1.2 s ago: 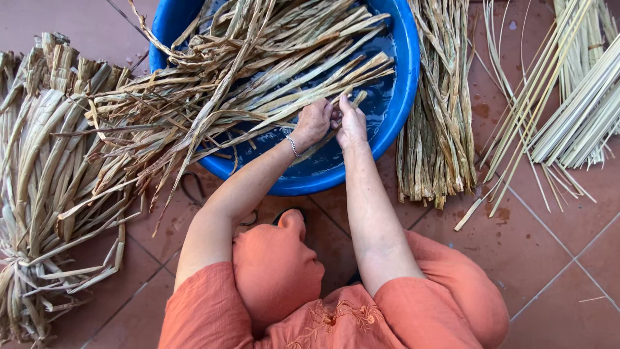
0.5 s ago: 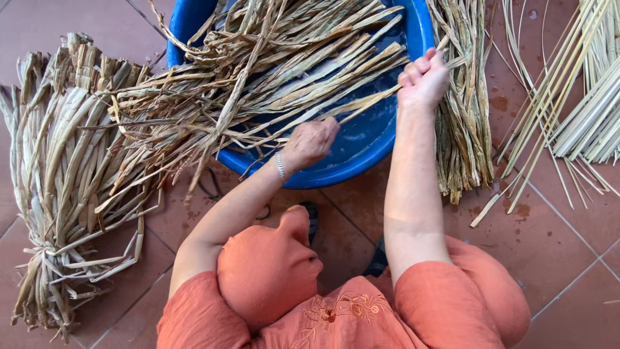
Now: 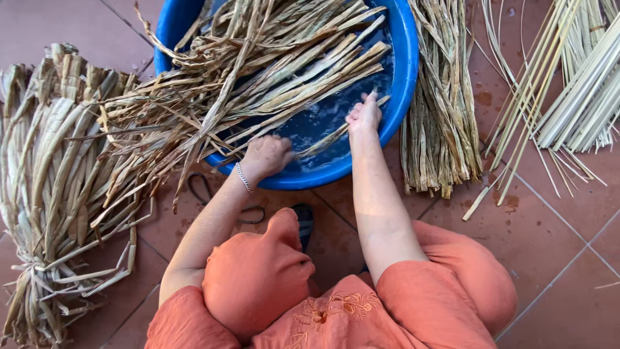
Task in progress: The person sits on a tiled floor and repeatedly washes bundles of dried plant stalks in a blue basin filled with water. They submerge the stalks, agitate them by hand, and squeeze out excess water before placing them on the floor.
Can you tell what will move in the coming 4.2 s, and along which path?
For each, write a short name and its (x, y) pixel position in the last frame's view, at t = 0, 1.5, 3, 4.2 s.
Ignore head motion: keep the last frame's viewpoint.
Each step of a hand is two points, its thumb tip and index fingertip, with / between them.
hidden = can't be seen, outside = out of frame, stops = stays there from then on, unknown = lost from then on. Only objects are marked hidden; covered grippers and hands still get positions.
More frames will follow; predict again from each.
small bunch of dried plant stalks: (327, 139) (332, 119) (333, 126) (329, 117)
left hand: (292, 153)/(284, 149) (331, 123)/(325, 127) (293, 122)/(292, 118) (301, 126)/(304, 127)
right hand: (373, 90)/(361, 94) (342, 94)/(342, 100) (374, 80)/(362, 85) (357, 88)/(353, 86)

